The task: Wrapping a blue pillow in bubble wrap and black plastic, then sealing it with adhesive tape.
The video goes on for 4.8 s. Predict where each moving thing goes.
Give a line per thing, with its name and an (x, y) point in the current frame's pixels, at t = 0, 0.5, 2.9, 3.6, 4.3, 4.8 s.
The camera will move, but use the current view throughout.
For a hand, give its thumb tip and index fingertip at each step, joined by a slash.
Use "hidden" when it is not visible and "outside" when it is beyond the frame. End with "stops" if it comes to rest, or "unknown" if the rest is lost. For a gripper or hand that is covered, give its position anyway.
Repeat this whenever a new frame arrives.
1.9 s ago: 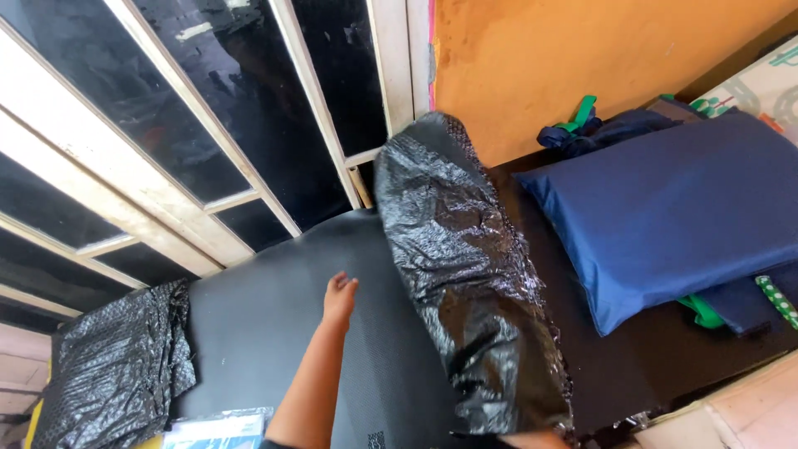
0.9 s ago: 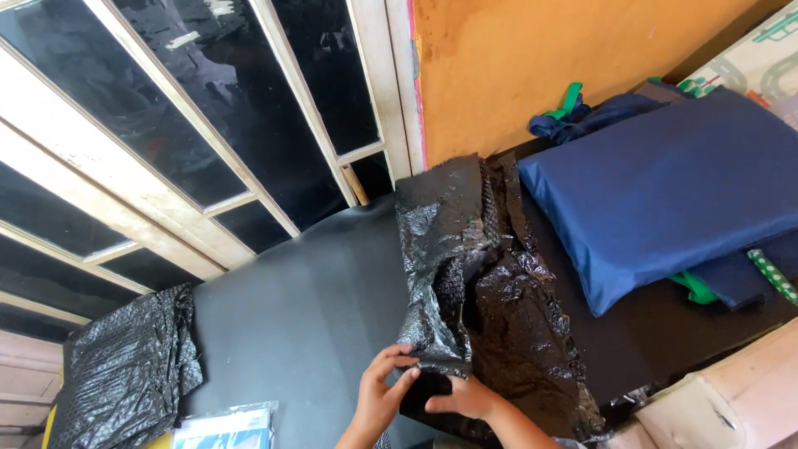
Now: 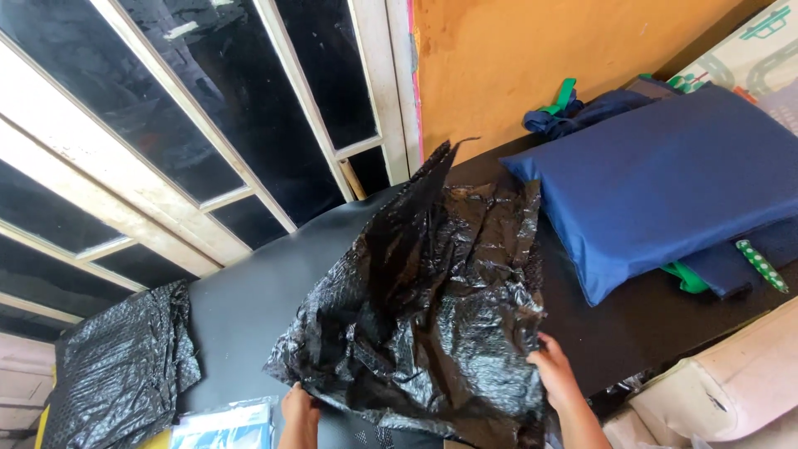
large black bubble wrap sheet: (418, 312) (420, 277) (365, 330) (359, 336) (346, 339) (329, 345)
left hand: (299, 380)/(302, 382) (322, 309)/(291, 326) outside outside outside outside/(265, 426)
right hand: (530, 357)/(534, 335) (483, 415)/(488, 420) (492, 356)/(501, 328) (492, 372)/(486, 348) (476, 371)/(484, 345) (547, 299)/(563, 282)

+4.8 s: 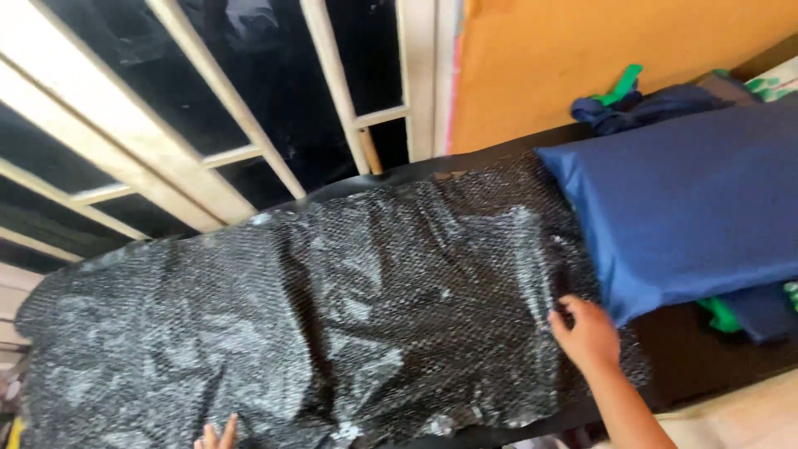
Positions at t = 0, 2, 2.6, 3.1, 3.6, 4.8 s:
large black bubble wrap sheet: (327, 318) (327, 318) (327, 318) (472, 286) hidden (426, 385)
blue pillow in carry bag: (692, 206) (483, 250) (282, 315) (305, 304) (415, 280) (402, 288)
left hand: (282, 419)/(252, 388) (331, 353)/(318, 337) (184, 404)/(123, 399) (217, 397)/(151, 384) (326, 364)/(266, 349) (290, 376)/(279, 383)
right hand: (565, 318)/(586, 302) (633, 295)/(635, 280) (487, 306)/(497, 289) (633, 288)/(642, 279) unknown

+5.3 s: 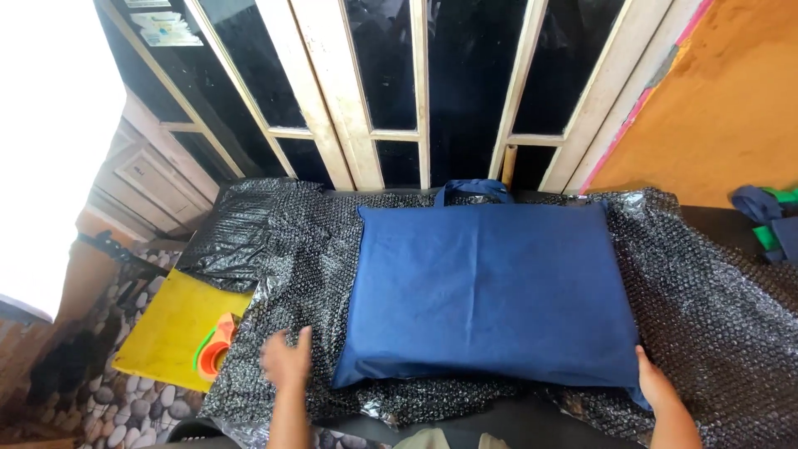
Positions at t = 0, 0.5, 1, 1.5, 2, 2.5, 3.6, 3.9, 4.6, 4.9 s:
large black bubble wrap sheet: (480, 393) (298, 308) (395, 307) (396, 303) (397, 293) (405, 284) (409, 237) (417, 214) (724, 351) (724, 351)
blue pillow in carry bag: (486, 293) (490, 294) (505, 290) (520, 280) stops
left hand: (306, 330)/(288, 335) (231, 342)/(226, 340) (457, 361)/(458, 356) (455, 382)/(460, 356) (431, 373)/(424, 358) (383, 394)/(350, 356) (377, 192)/(374, 200) (387, 185)/(370, 175) (454, 294)/(437, 267) (442, 295)/(429, 266)
right hand: (638, 340)/(634, 362) (642, 346)/(636, 371) (642, 347)/(628, 368) (536, 285)/(549, 271) (437, 301)/(446, 291) (447, 306)/(436, 293) unknown

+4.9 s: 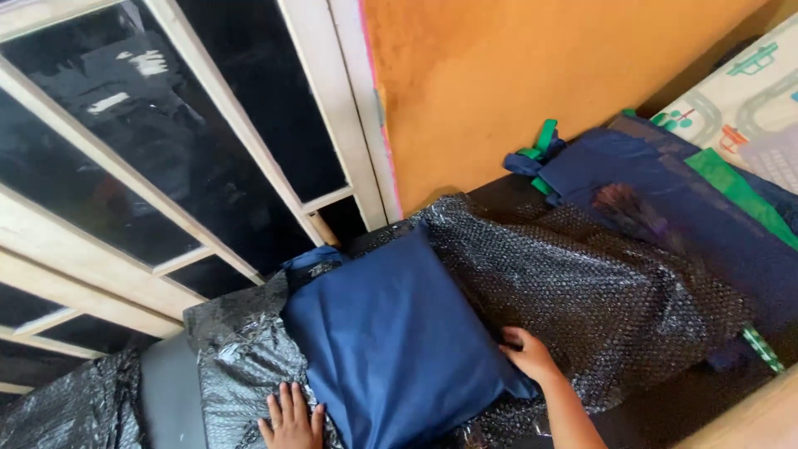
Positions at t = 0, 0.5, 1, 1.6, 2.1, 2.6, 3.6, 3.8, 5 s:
large black bubble wrap sheet: (561, 293) (561, 293) (560, 313) (502, 280) (383, 355) (377, 366) (363, 375) (358, 370) (340, 333)
right hand: (500, 347)/(502, 329) (505, 335)/(519, 329) (709, 317)/(739, 313) (518, 317)/(526, 307) outside unknown

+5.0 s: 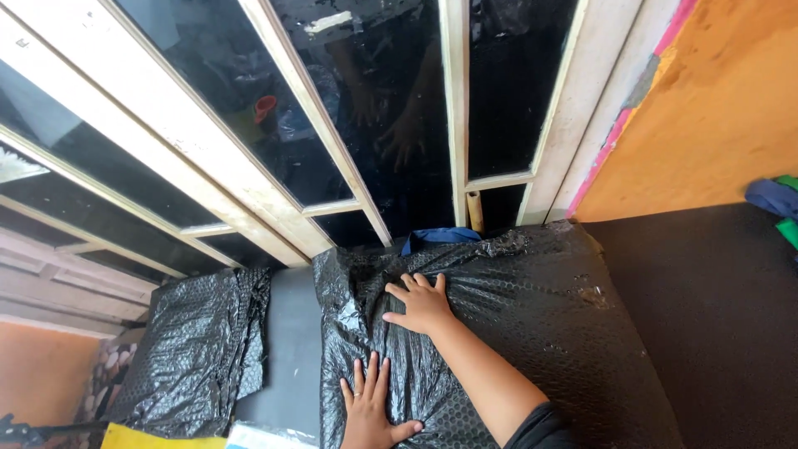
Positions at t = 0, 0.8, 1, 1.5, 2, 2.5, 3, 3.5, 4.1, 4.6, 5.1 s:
large black bubble wrap sheet: (486, 343) (512, 419) (511, 432) (492, 412) (580, 391) (583, 364) stops
left hand: (423, 419)/(386, 359) (399, 406)/(369, 364) (338, 430)/(317, 402) outside/(326, 437) (428, 434)/(401, 405) outside outside outside outside outside outside
right hand: (383, 315)/(385, 286) outside/(430, 436) outside/(439, 436) (673, 438)/(680, 430) (781, 440)/(795, 444) outside/(727, 426) outside/(674, 445) outside outside outside outside

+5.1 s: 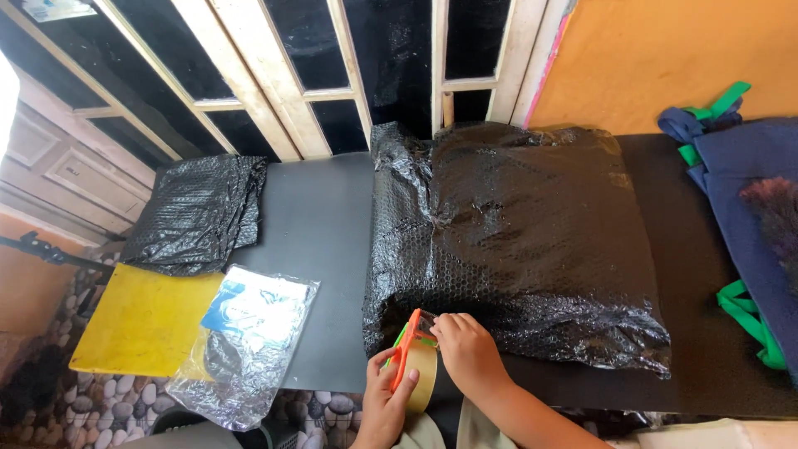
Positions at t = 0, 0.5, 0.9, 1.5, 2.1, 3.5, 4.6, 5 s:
large black bubble wrap sheet: (514, 243) (514, 243) (514, 243) (514, 243) (514, 243) (514, 243) (521, 256) (521, 262)
orange tape dispenser with tape roll: (414, 362) (405, 361) (404, 352) (407, 356) (390, 368) (278, 278) stops
strip of clear tape: hidden (428, 326) (442, 321) (455, 312) (433, 351) (442, 203) (421, 206) (432, 198)
left hand: (413, 372)/(415, 370) (423, 403)/(409, 377) (413, 389)/(402, 361) (401, 389)/(393, 381) (388, 404)/(364, 396) (414, 243)/(413, 212) (419, 215)/(410, 214) (418, 213)/(415, 211)
right hand: (435, 328)/(441, 336) (425, 335)/(440, 345) (450, 314)/(458, 321) (462, 290)/(478, 294) (428, 328)/(448, 331) (432, 223)/(463, 184) (416, 238)/(424, 203) (441, 200)/(443, 200)

